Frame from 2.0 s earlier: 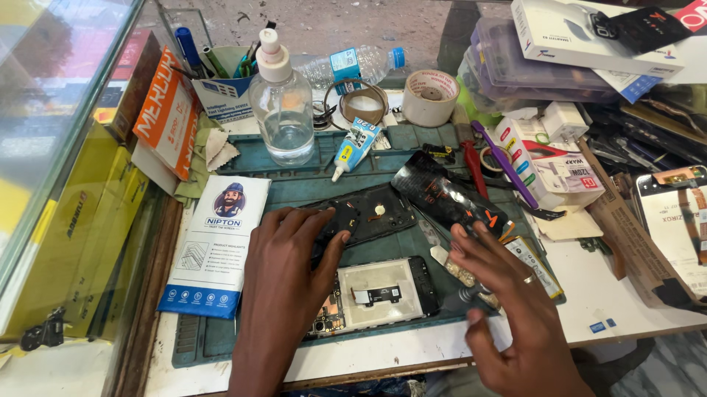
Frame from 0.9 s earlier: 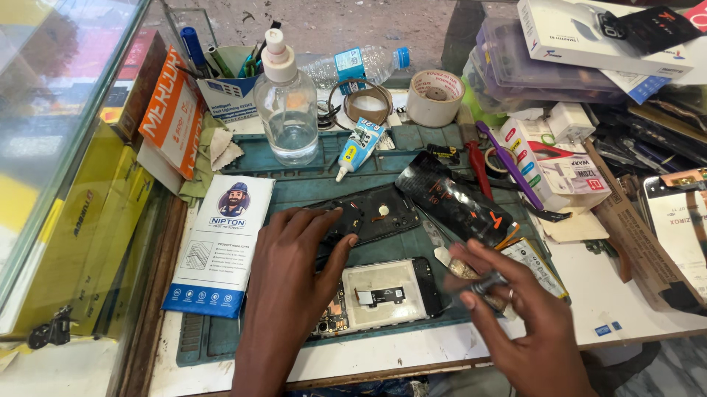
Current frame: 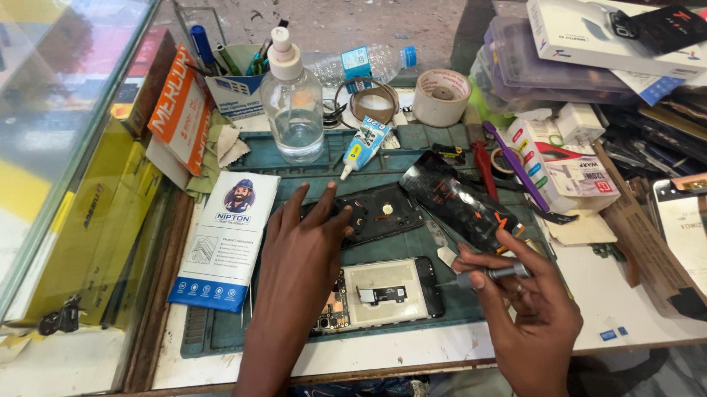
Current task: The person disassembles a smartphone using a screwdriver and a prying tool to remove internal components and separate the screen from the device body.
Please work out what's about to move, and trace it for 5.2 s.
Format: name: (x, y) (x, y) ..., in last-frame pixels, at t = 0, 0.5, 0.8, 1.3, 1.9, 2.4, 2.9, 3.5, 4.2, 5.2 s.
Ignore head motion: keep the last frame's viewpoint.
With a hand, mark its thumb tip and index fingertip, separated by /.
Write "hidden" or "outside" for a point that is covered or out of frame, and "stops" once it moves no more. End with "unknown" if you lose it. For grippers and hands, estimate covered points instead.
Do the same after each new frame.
gray precision screwdriver: (486, 275) (490, 282) (487, 283) (481, 281) (475, 278) (466, 269) (465, 272) (481, 262) (455, 268) (465, 241)
tape-wrapped metal prying tool: (451, 259) (451, 259) (451, 259) (451, 259) (451, 259) (451, 259) (451, 259) (451, 259) hidden (460, 270)
left hand: (334, 238)/(345, 211) (320, 229)/(317, 208) (332, 234)/(322, 209) (331, 237)/(320, 207) (331, 237)/(320, 207) (330, 237)/(319, 210) (331, 239)/(320, 211) (343, 245)/(333, 217) (400, 293)/(386, 278) (361, 300)/(325, 228)
right hand: (479, 276)/(502, 232) (479, 286)/(499, 239) (476, 290)/(497, 241) (472, 288)/(491, 239) (457, 286)/(478, 235) (456, 277)/(458, 230) (500, 284)/(456, 234) (463, 273)/(477, 213) (451, 273)/(475, 223) (458, 280)/(464, 262)

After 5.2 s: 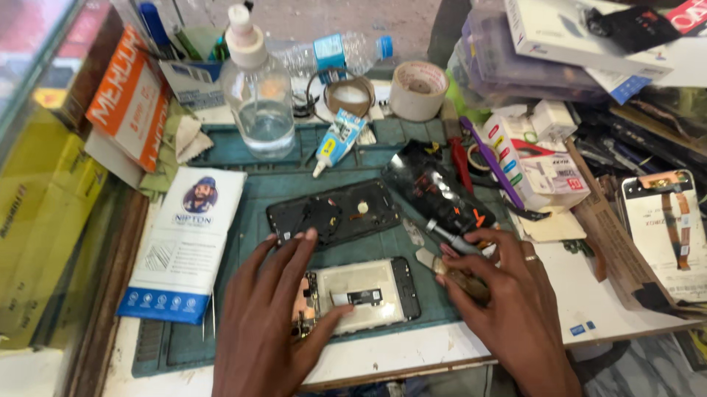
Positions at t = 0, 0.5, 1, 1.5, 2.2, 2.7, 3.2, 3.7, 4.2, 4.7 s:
tape-wrapped metal prying tool: (455, 276) (466, 248) (439, 247) (424, 241) (385, 228) (363, 292) (461, 258) (466, 251) (467, 264) (444, 252)
left hand: (346, 303)/(309, 226) (392, 317)/(374, 250) (391, 313)/(369, 253) (391, 314)/(372, 254) (386, 315)/(367, 256) (374, 320)/(369, 259) (393, 315)/(371, 257) (396, 318)/(374, 262) (395, 318)/(374, 266) (395, 318)/(372, 268)
right hand: (447, 282)/(453, 263) (477, 251)/(483, 220) (445, 261)/(469, 239) (424, 256)/(463, 246) (394, 254)/(414, 257) (387, 298)/(396, 296) (456, 280)/(517, 244) (449, 276)/(520, 233) (453, 280)/(508, 241) (424, 276)/(484, 228)

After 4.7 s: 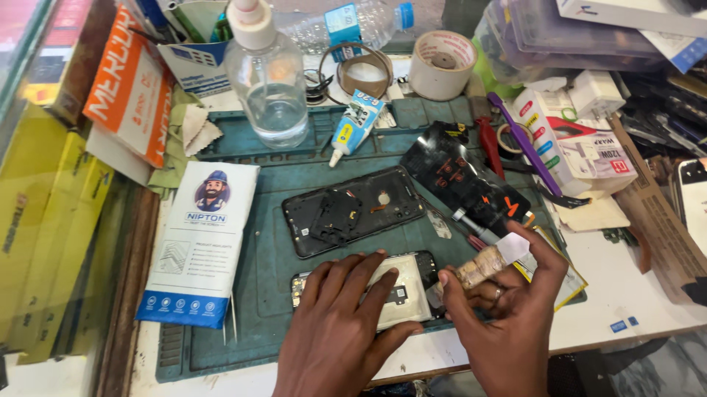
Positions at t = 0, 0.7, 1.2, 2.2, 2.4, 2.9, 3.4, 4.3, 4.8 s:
tape-wrapped metal prying tool: (478, 268) (464, 252) (454, 270) (519, 285) (505, 288) (487, 283) (481, 280) (469, 294) (481, 278)
right hand: (446, 281)/(513, 226) (437, 267)/(481, 222) (424, 274)/(464, 239) (487, 286)/(526, 256) (466, 287)/(504, 260) (447, 278)/(482, 261) (444, 272)/(471, 249) (432, 281)/(438, 274) (444, 274)/(447, 267)

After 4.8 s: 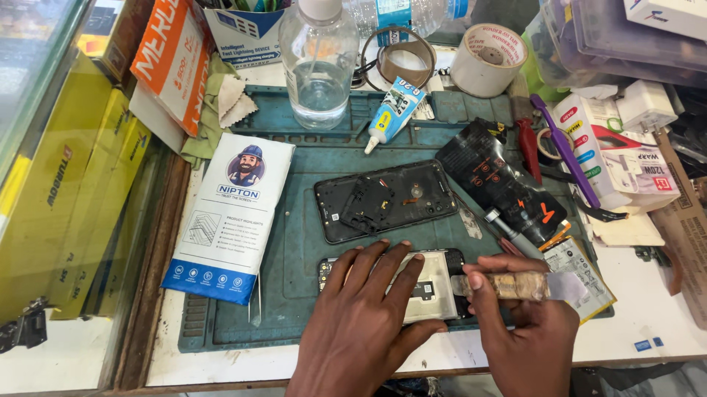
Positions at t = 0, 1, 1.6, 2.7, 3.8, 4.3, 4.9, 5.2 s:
tape-wrapped metal prying tool: (516, 286) (638, 307) (701, 278) (595, 266) (587, 274) (554, 257) (597, 281) (532, 279)
small black phone speaker module: (458, 278) (481, 277) (499, 291) stops
left hand: (440, 330)/(412, 259) (437, 332)/(409, 261) (440, 330)/(420, 252) (440, 337)/(425, 265) (434, 337)/(404, 245) (434, 341)/(406, 250) (387, 348)/(351, 235) (361, 351)/(340, 255)
right hand: (476, 278)/(480, 271) (544, 282)/(537, 262) (606, 307)/(553, 265) (508, 259)/(520, 242) (501, 252)/(519, 236) (495, 246)/(505, 233) (522, 257)/(558, 226) (497, 276)/(537, 220)

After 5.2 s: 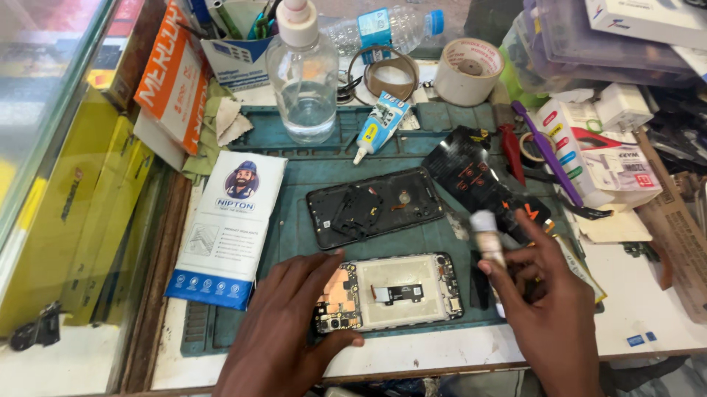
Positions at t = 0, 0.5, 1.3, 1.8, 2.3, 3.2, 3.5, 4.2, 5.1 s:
opened smartphone body with screen: (386, 292) (394, 294) (414, 272) (381, 281) (343, 283) (234, 332) (259, 326) (261, 328) (222, 384)
tape-wrapped metal prying tool: (492, 256) (467, 273) (467, 273) (467, 273) (467, 273) (505, 258) (450, 252) (444, 250) (444, 250)
small black phone speaker module: (478, 282) (478, 282) (478, 282) (478, 282) (478, 282) (478, 282) (478, 282) (492, 253) (436, 190)
left hand: (360, 341)/(337, 252) (337, 302)/(334, 235) (304, 260)/(318, 222) (251, 265)/(331, 204) (205, 298)/(305, 199) (168, 312)/(209, 290) (216, 288)/(249, 281) (221, 287)/(254, 273) (112, 384)/(207, 340)
right hand: (489, 268)/(524, 213) (469, 276)/(472, 249) (500, 279)/(505, 250) (437, 327)/(436, 319) (414, 327)/(398, 325) (507, 261)/(503, 245) (449, 277)/(471, 242) (456, 245)/(463, 233) (447, 222)/(448, 198)

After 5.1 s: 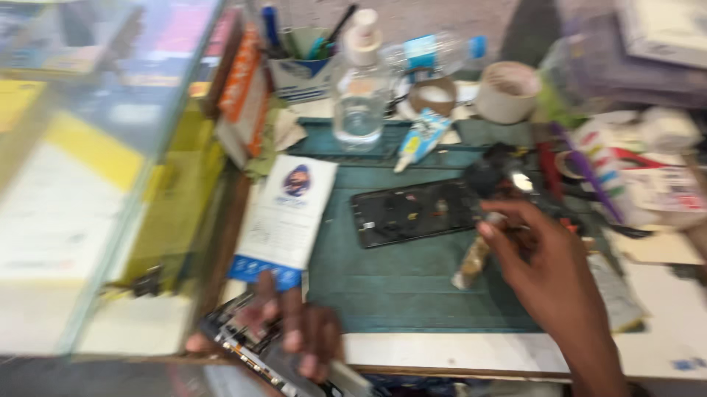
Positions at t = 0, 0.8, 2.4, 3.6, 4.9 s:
opened smartphone body with screen: (276, 355) (319, 340) (387, 329) (414, 312) (429, 337)
tape-wrapped metal prying tool: (474, 259) (516, 261) hidden hidden (568, 285)
small black phone speaker module: (470, 202) (452, 204) stops
small thin metal blade: hidden hidden hidden (514, 266) (485, 311)
left hand: (188, 343)/(271, 311) (233, 292)/(321, 261) (378, 284)/(359, 279) (376, 262)/(383, 267) (403, 291)/(403, 292)
right hand: (481, 229)/(482, 208) (523, 281)/(534, 262) (476, 251)/(482, 233) (532, 293)/(533, 276) (496, 324)/(509, 302)

